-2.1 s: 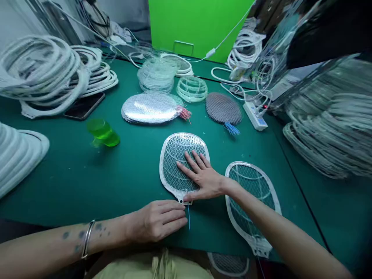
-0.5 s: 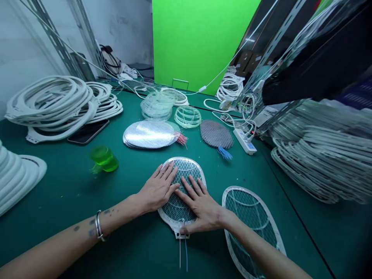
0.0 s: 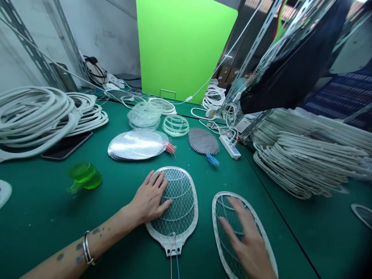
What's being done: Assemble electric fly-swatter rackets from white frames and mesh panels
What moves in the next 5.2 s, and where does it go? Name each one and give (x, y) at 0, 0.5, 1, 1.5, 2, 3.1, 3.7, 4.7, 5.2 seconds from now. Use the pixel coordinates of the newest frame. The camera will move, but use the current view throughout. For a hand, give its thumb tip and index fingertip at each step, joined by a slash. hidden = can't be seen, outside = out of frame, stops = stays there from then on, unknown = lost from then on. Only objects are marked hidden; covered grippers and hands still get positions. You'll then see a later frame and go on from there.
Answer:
white racket frame with mesh: (241, 234) (243, 230) (182, 208) (174, 205) (173, 203) (173, 203) (172, 203) (172, 203) (171, 209)
left hand: (174, 200)/(170, 178) (173, 200)/(179, 182) (161, 185)/(170, 190) (155, 192)/(156, 189) (154, 193)/(150, 191) (150, 194)/(146, 195) (146, 193)/(145, 197) (146, 193)/(144, 201) (145, 195)/(144, 205)
right hand: (222, 218)/(227, 199) (266, 243)/(277, 233) (180, 251)/(172, 223) (204, 201)/(200, 200) (198, 201)/(197, 199) (198, 201)/(197, 205) (197, 202)/(196, 203) (197, 205)/(196, 207) (197, 209)/(196, 214)

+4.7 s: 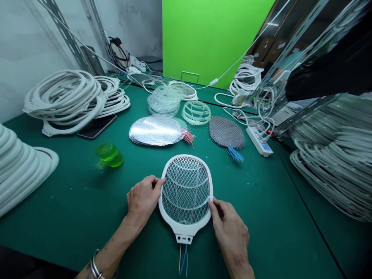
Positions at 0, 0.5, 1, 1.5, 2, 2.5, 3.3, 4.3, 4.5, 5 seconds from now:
white racket frame with mesh: (186, 192) (185, 198) (186, 198) (183, 199) (183, 197) (182, 200) (183, 196) stops
green translucent squeeze bottle: (109, 156) (109, 156) (109, 156) (109, 156) (109, 156) (109, 156) (109, 156) (192, 151) (206, 150) (203, 154)
left hand: (162, 178)/(159, 186) (160, 180)/(159, 190) (161, 185)/(167, 171) (173, 181)/(170, 168) (184, 176)/(183, 158) (204, 168)/(208, 159) (104, 136)/(108, 126) (195, 159)/(193, 142) (211, 160)/(209, 142) (212, 162)/(204, 143)
right hand: (213, 200)/(212, 201) (213, 204)/(210, 207) (210, 210)/(209, 191) (189, 192)/(206, 172) unknown

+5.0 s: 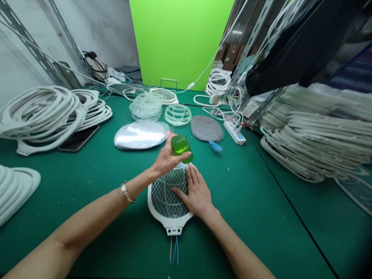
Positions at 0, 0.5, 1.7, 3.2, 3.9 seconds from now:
white racket frame with mesh: (171, 194) (171, 194) (171, 194) (171, 194) (182, 192)
green translucent squeeze bottle: (181, 149) (175, 218) (152, 223) hidden (89, 166)
left hand: (190, 155)/(182, 140) (184, 233)/(182, 201) (158, 234)/(158, 204) unknown

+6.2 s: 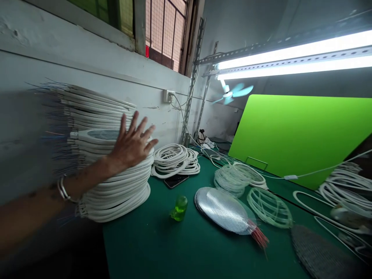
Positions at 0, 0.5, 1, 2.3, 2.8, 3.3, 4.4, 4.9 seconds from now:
white oval plastic frame: hidden hidden (241, 165) outside outside stops
white oval plastic frame: hidden hidden (259, 192) outside outside stops
metal mesh panel with blue wire: hidden hidden hidden hidden (352, 274) (356, 272) (355, 265) outside
left hand: (160, 142)/(159, 130) (180, 154)/(177, 151) (236, 165)/(236, 173) outside outside outside (341, 262)/outside outside

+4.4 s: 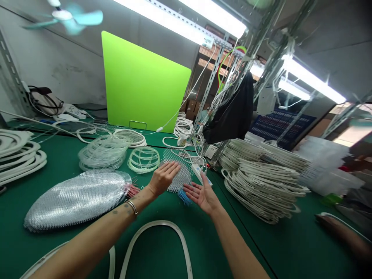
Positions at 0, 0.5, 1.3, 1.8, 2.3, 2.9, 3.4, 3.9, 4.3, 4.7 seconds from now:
metal mesh panel with blue wire: (174, 172) (166, 244) outside outside (206, 273) outside outside (155, 278) outside outside
left hand: (172, 174)/(181, 169) outside/(162, 273) outside outside/(116, 249) (126, 261)/(130, 251) (123, 243)/(124, 245) (124, 242)/(124, 244) (124, 273)/(142, 258) outside outside
right hand: (195, 173)/(190, 179) (175, 273)/(176, 243) outside outside outside outside outside outside outside outside

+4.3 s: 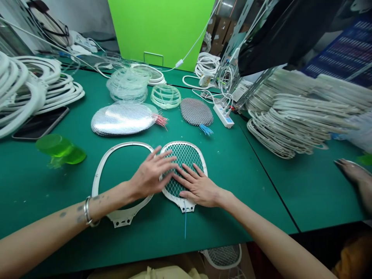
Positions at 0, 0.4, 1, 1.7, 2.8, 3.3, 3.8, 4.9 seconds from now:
metal mesh panel with blue wire: (183, 170) (183, 170) (184, 169) (185, 168) (184, 158) stops
translucent ribbed plastic spacer: hidden hidden hidden hidden (164, 89) (161, 89) (158, 82) (186, 160)
left hand: (173, 175)/(179, 169) (185, 236)/(192, 229) (188, 226)/(195, 224) (186, 214)/(192, 220) (178, 176)/(177, 156) (175, 171)/(176, 155) unknown
right hand: (179, 194)/(172, 174) (181, 199)/(173, 174) (184, 202)/(173, 174) (183, 205)/(173, 174) (188, 201)/(175, 169) (163, 99)/(166, 97) (163, 83)/(164, 81) (189, 176)/(186, 180)

